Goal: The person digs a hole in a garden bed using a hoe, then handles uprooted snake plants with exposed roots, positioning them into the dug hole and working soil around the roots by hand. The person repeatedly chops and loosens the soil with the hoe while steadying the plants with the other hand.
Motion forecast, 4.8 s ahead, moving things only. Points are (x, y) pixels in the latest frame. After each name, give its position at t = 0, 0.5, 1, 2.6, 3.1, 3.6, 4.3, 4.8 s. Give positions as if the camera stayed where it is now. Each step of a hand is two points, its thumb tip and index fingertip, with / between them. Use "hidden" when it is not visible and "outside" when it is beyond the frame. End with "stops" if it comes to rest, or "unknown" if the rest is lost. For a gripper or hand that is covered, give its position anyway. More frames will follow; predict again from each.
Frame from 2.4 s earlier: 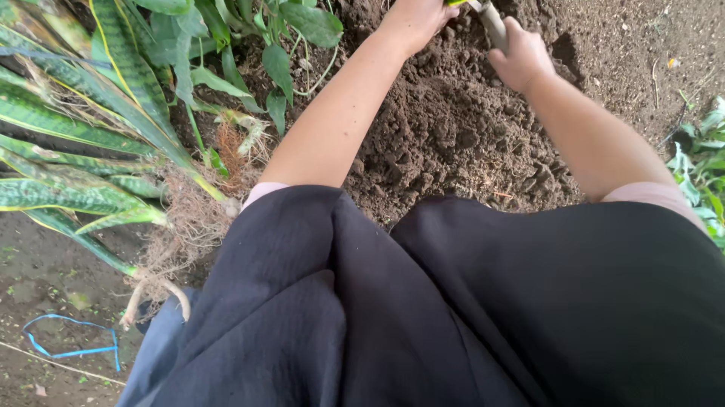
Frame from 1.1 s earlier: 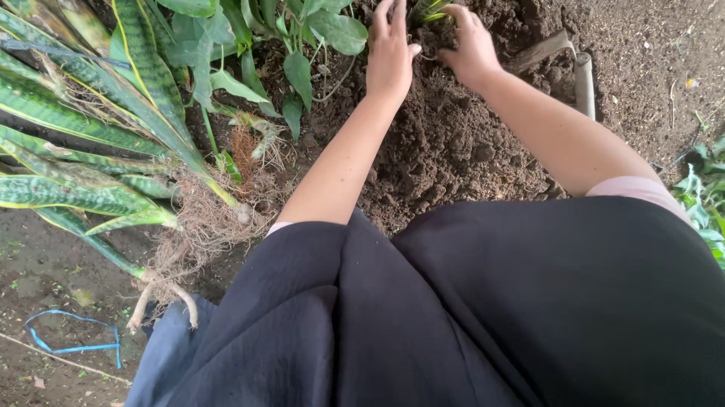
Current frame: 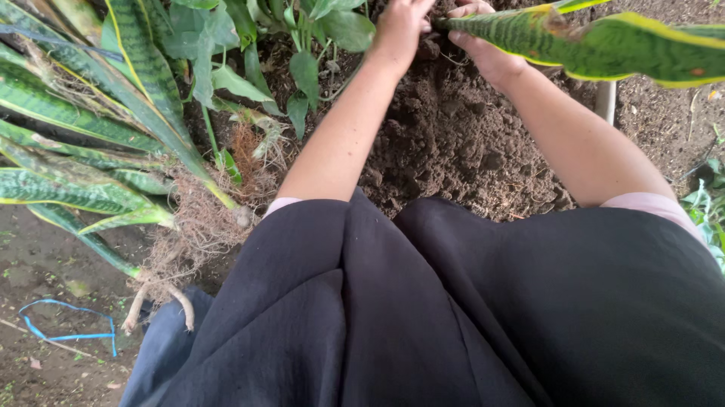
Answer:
snake plant with yellow-edged leaves: (555, 41) (570, 32) (544, 24) (488, 14) (478, 21) (461, 24) stops
left hand: outside outside (421, 13)/outside (438, 26)/outside (436, 28)/(440, 1) (428, 60)/(426, 8) (403, 87)/(406, 52) (245, 148)/(256, 95)
right hand: (449, 35)/(454, 21) (455, 30)/(458, 10) (499, 56)/(505, 34) (475, 19)/(478, 10) (480, 33)/(478, 35) (499, 21)/(507, 1) (476, 57)/(482, 24) (463, 38)/(490, 17)

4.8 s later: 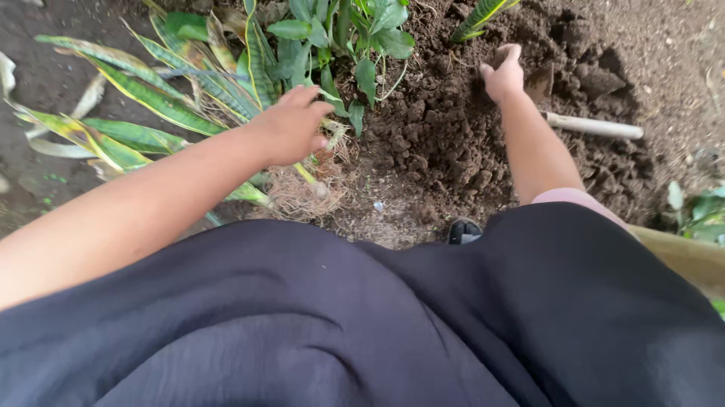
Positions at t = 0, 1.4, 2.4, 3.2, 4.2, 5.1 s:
left hand: (321, 146)/(328, 108) (283, 179)/(295, 147) (286, 179)/(299, 148) (290, 189)/(303, 158) (292, 194)/(307, 165) (300, 182)/(313, 152)
right hand: (478, 63)/(497, 45) (432, 73)/(442, 43) (434, 30)/(441, 28) (434, 64)/(433, 34) (395, 112)/(401, 79) (555, 129)/(555, 124)

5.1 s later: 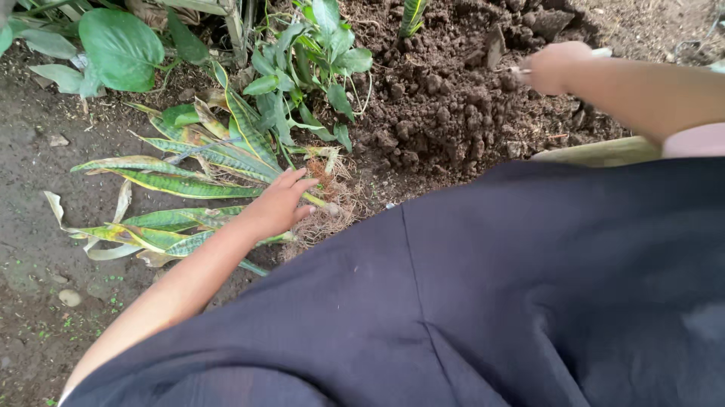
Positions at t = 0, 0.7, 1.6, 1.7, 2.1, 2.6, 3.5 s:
small hoe with wooden handle: (542, 68) (544, 67) (411, 94) (420, 101) (501, 109) (443, 116) (470, 38)
left hand: (312, 209)/(315, 180) (329, 115)/(342, 71) (293, 89)/(290, 55) (294, 91)/(291, 56) (294, 92)/(295, 57) (304, 91)/(303, 58) (357, 111)/(358, 99)
right hand: (523, 79)/(523, 75) (545, 73)/(536, 53) (396, 111)/(410, 97) (402, 116)/(411, 100) (477, 119)/(494, 105) (429, 131)/(436, 113) (450, 56)/(466, 40)

